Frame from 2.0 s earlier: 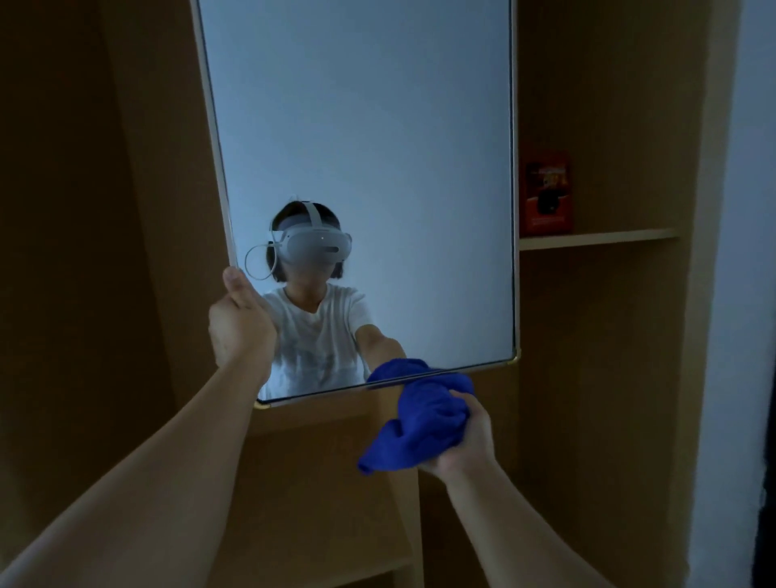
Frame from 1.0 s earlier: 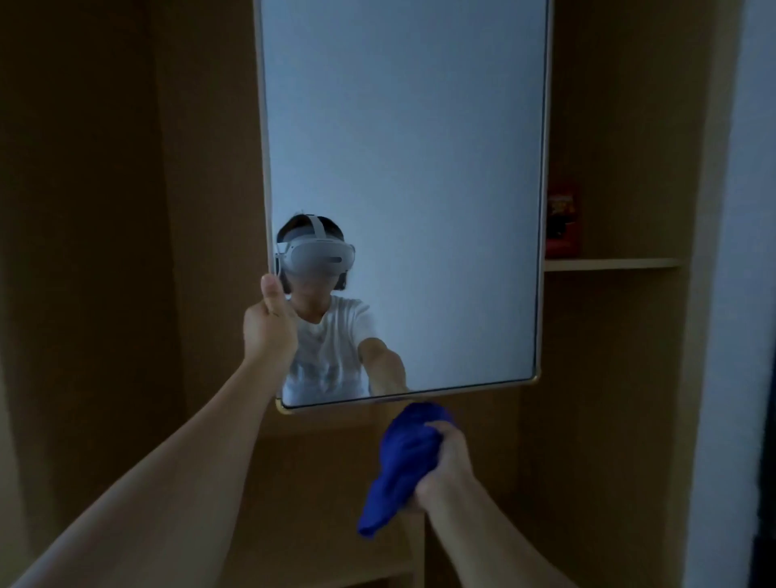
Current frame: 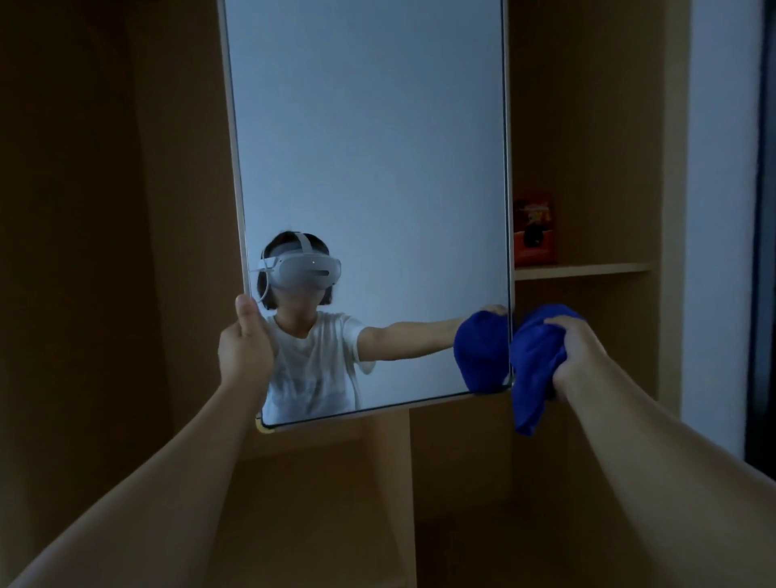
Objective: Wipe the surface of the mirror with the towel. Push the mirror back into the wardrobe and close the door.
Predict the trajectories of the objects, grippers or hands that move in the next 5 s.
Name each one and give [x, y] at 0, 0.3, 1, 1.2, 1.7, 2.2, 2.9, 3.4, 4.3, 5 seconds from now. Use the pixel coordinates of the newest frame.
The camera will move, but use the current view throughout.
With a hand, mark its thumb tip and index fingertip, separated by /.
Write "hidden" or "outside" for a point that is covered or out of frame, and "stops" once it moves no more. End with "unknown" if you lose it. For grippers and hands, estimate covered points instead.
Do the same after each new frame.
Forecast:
blue towel: [538, 356] [538, 277] outside outside outside outside outside outside outside outside
framed rectangular mirror: [373, 188] [371, 151] outside outside outside outside outside outside outside outside
left hand: [236, 292]/[269, 330] [223, 222]/[246, 253] outside outside outside outside outside outside outside outside
right hand: [539, 319]/[532, 326] [550, 246]/[541, 252] outside outside outside outside outside outside outside outside

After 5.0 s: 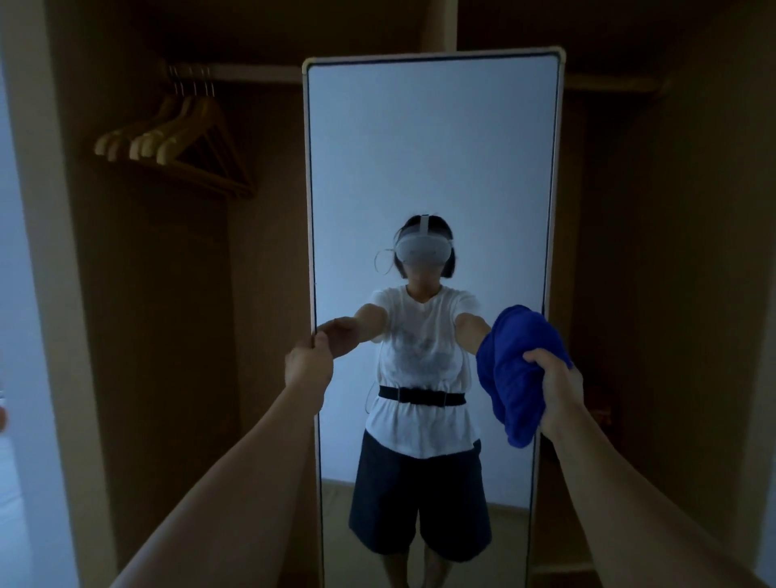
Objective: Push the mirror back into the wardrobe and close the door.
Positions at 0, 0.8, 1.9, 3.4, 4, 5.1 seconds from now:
blue towel: [519, 367] [538, 437] [464, 530] [430, 477] [402, 525] outside
framed rectangular mirror: [430, 339] [438, 374] [427, 388] [412, 351] [414, 362] hidden
left hand: [315, 332]/[317, 341] [454, 457]/[455, 442] [408, 509]/[413, 502] [396, 483]/[421, 480] [341, 498]/[381, 525] unknown
right hand: [518, 354]/[531, 347] [528, 410]/[524, 403] [440, 514]/[449, 478] [392, 469]/[405, 433] [369, 526]/[379, 478] outside

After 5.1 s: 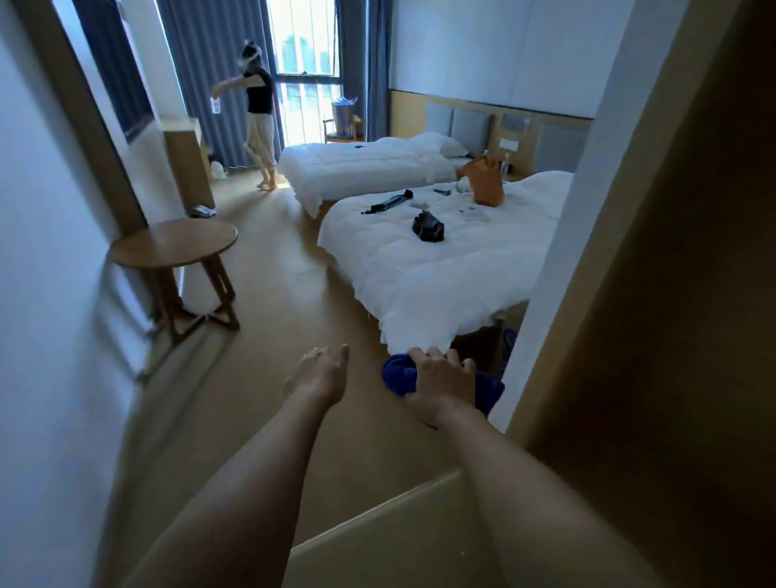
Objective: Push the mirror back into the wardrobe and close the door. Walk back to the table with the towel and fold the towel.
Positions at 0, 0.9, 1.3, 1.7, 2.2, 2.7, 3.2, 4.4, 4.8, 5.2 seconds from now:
blue towel: [441, 383] [310, 287] [323, 241] [313, 227] [283, 205] [276, 191] [269, 173] [215, 168] [202, 165] [192, 174]
left hand: [340, 345]/[326, 356] [238, 277]/[233, 292] [265, 235]/[260, 249] [260, 219]/[256, 234] [231, 198]/[229, 214] [230, 185]/[227, 200] [230, 173]/[225, 185] [180, 172]/[174, 183] [178, 171]/[168, 180] [176, 184]/[172, 195]
right hand: [403, 384]/[408, 352] [290, 290]/[291, 275] [308, 243]/[306, 230] [299, 228]/[298, 218] [271, 205]/[270, 198] [266, 192]/[263, 186] [259, 174]/[256, 168] [205, 170]/[201, 166] [196, 168]/[187, 165] [189, 177]/[179, 175]

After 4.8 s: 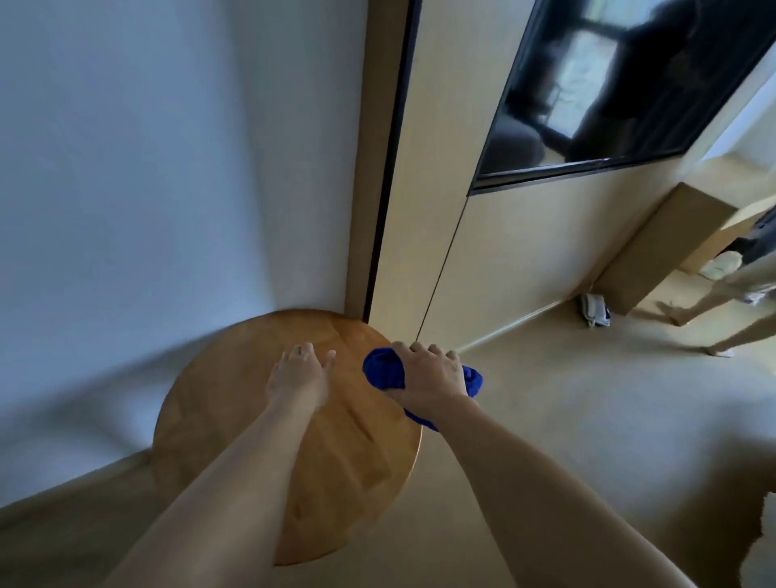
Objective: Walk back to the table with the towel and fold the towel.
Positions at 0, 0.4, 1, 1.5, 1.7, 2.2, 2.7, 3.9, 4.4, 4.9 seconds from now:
blue towel: [421, 379] [398, 362] [355, 361] [327, 379] [327, 383] [326, 404] [319, 407] [319, 374] [312, 356] [296, 387]
left hand: [331, 349]/[304, 341] [301, 366]/[278, 372] [272, 379]/[250, 383] [288, 395]/[268, 400] [291, 393]/[289, 404] [301, 388]/[279, 392] [291, 403]/[293, 411] [307, 354]/[306, 358] [304, 339]/[297, 334] [294, 345]/[282, 353]
right hand: [382, 380]/[393, 346] [368, 368]/[369, 339] [330, 368]/[328, 345] [308, 395]/[303, 367] [303, 402]/[306, 372] [316, 376]/[324, 384] [330, 382]/[333, 378] [325, 349]/[306, 340] [315, 341]/[307, 337] [302, 356]/[295, 350]

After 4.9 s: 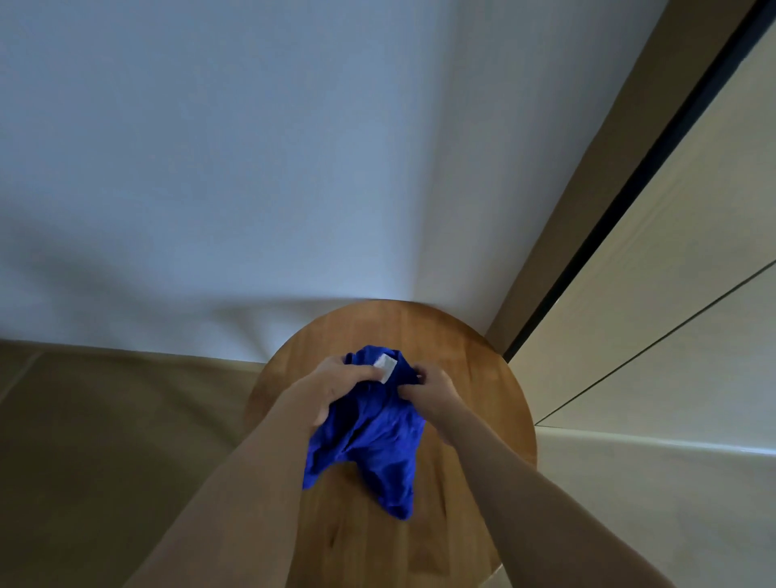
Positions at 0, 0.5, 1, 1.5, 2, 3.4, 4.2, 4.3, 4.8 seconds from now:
blue towel: [373, 424] [383, 431] [378, 427] [379, 426] [371, 425] [370, 440] [344, 385] [340, 370] [356, 371]
left hand: [390, 377]/[377, 374] [394, 383]/[393, 380] [356, 378]/[364, 380] [354, 380]/[368, 386] [356, 387]/[368, 376] [388, 386]/[394, 376] [349, 314]/[369, 323] [335, 305]/[342, 318] [297, 296]/[319, 305]
right hand: [398, 389]/[396, 374] [402, 384]/[392, 388] [434, 408]/[424, 401] [419, 400]/[418, 374] [376, 399]/[390, 380] [395, 393]/[375, 383] [341, 359]/[351, 346] [369, 355]/[364, 349] [398, 325]/[390, 335]

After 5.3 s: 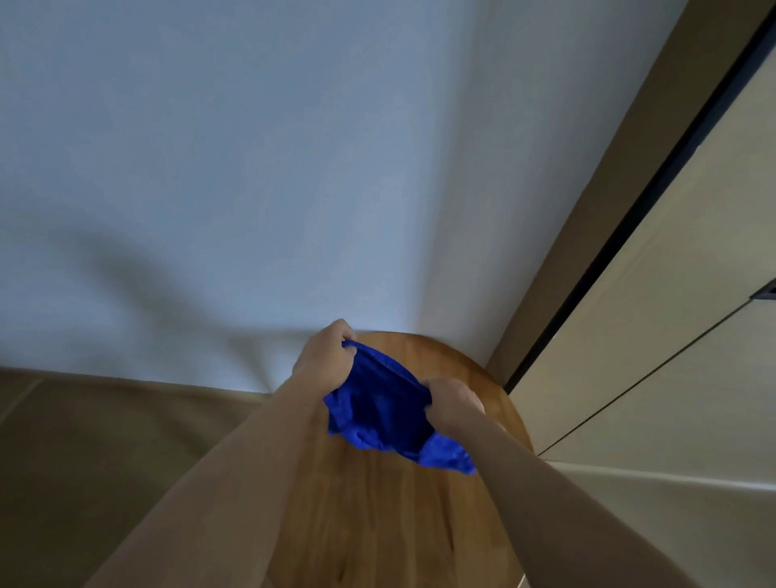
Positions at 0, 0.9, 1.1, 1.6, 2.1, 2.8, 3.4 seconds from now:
blue towel: [387, 409] [393, 475] [394, 490] [397, 490] [402, 518] [403, 478] [399, 514]
left hand: [344, 345]/[354, 345] [364, 511]/[372, 511] [357, 469]/[357, 446] [371, 447]/[366, 449] [352, 469]/[356, 464] [341, 420]/[347, 409] [355, 528]/[356, 530]
right hand: [437, 403]/[411, 395] [417, 508]/[419, 499] [443, 475]/[435, 462] [432, 442]/[421, 439] [453, 461]/[452, 460] [461, 422]/[461, 419] [435, 532]/[445, 543]

